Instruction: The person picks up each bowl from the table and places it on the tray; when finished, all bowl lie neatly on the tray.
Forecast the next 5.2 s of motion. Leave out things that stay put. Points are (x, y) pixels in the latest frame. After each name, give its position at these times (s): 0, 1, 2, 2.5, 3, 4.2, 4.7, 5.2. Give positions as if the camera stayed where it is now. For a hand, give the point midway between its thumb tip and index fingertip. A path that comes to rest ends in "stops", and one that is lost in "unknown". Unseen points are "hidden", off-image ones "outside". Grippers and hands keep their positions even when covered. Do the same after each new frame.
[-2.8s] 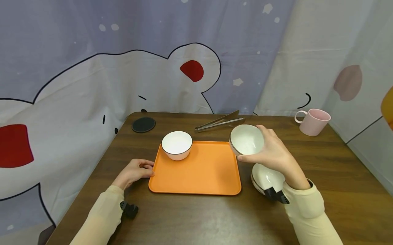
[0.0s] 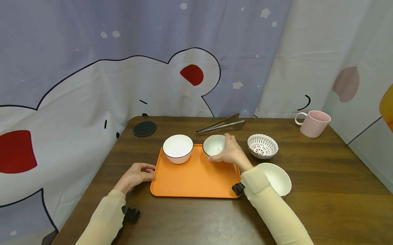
right hand: (215, 146) (215, 144) (220, 143) (220, 146) (220, 149) (233, 151) (238, 152) (244, 156)

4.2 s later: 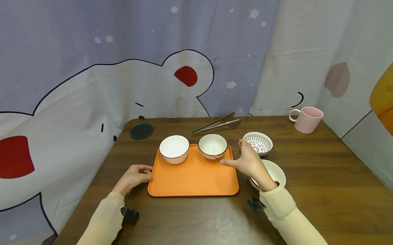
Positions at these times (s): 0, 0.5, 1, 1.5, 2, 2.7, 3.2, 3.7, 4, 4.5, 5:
larger cream bowl with dark rim: (267, 176) (267, 176) (267, 176) (267, 176) (267, 176) (267, 176) (267, 176) (264, 176) (263, 176) (262, 175) (259, 173)
right hand: (228, 149) (233, 150) (238, 154) (246, 155) (253, 161) (262, 172) (263, 175) (261, 176) (261, 176) (259, 175) (256, 174)

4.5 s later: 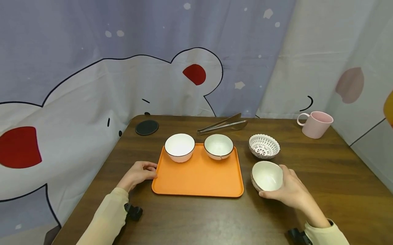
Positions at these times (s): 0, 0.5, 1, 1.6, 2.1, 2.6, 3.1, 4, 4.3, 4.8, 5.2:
larger cream bowl with dark rim: (269, 178) (266, 177) (258, 174) (250, 174) (241, 172) (234, 170) (227, 168) (205, 168) (199, 170) (189, 173) (181, 174)
right hand: (266, 179) (263, 177) (254, 175) (246, 175) (238, 174) (231, 172) (224, 170) (204, 169) (197, 170) (187, 174) (181, 174)

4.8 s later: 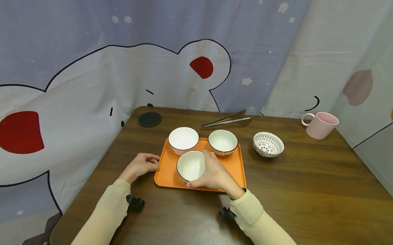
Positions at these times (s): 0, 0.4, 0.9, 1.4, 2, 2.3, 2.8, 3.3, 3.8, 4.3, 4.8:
larger cream bowl with dark rim: (192, 167) (185, 168) (179, 169) stops
right hand: (191, 168) (184, 169) (178, 169) (177, 167) (187, 161) (191, 161) (197, 159) (206, 154) (214, 152) (225, 148) (234, 146)

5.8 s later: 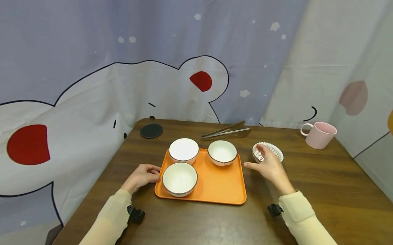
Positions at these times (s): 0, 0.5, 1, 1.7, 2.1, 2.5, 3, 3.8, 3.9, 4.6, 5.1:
black-and-white patterned bowl: (268, 154) (268, 154) (268, 154) (266, 154) (267, 154) (266, 154) (266, 154) (266, 153) (265, 153) (259, 159) (252, 163)
right hand: (248, 153) (256, 151) (262, 150) (265, 151) (263, 154) (263, 153) (262, 153) (263, 152) (262, 152) (256, 157) (250, 162)

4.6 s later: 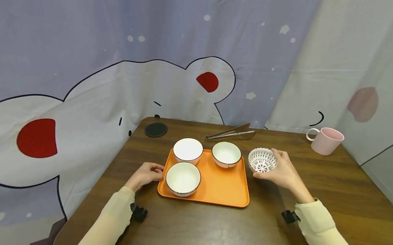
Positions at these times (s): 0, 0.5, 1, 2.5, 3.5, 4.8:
black-and-white patterned bowl: (263, 162) (257, 166) (253, 169) (236, 176) (227, 181) hidden
right hand: (260, 160) (254, 164) (250, 168) (233, 175) (223, 179) unknown

